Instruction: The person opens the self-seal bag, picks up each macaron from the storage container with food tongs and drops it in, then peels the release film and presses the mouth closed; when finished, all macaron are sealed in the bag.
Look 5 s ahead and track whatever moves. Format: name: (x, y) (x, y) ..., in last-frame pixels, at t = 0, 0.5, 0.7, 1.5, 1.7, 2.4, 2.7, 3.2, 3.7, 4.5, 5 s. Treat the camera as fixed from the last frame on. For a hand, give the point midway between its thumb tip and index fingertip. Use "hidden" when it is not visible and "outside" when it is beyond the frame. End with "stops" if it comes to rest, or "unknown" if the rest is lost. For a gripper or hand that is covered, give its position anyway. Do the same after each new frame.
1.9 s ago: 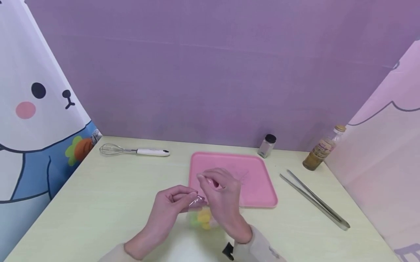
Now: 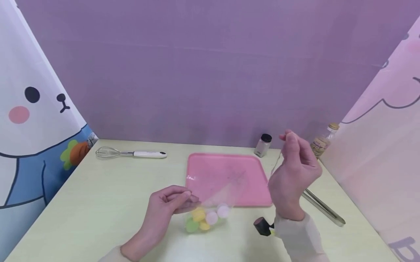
thin release film strip: (274, 166) (274, 193) (281, 202) (287, 207) (288, 208) (290, 209) stops
right hand: (285, 135) (273, 174) (279, 184) (281, 194) (282, 195) (288, 189) (275, 187) (231, 190) (233, 186) (233, 180) (236, 184)

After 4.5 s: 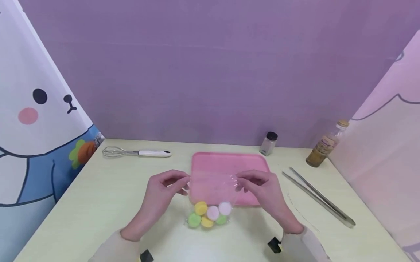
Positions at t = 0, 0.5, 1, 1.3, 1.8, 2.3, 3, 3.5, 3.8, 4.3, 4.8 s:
left hand: (188, 178) (186, 183) (184, 185) (184, 185) (183, 184) (187, 185) (189, 182) (205, 188) (208, 191) (193, 193) (197, 191)
right hand: (236, 179) (240, 183) (242, 187) (241, 187) (241, 186) (237, 188) (231, 183) (217, 188) (217, 190) (225, 193) (219, 193)

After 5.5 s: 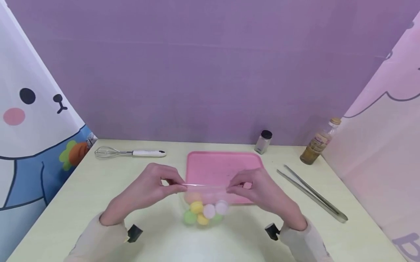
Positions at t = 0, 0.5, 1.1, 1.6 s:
clear self-seal bag of macarons: (206, 205) (205, 193) (187, 194) (160, 194)
left hand: (184, 191) (184, 178) (164, 177) (141, 168)
right hand: (226, 192) (227, 183) (207, 181) (179, 172)

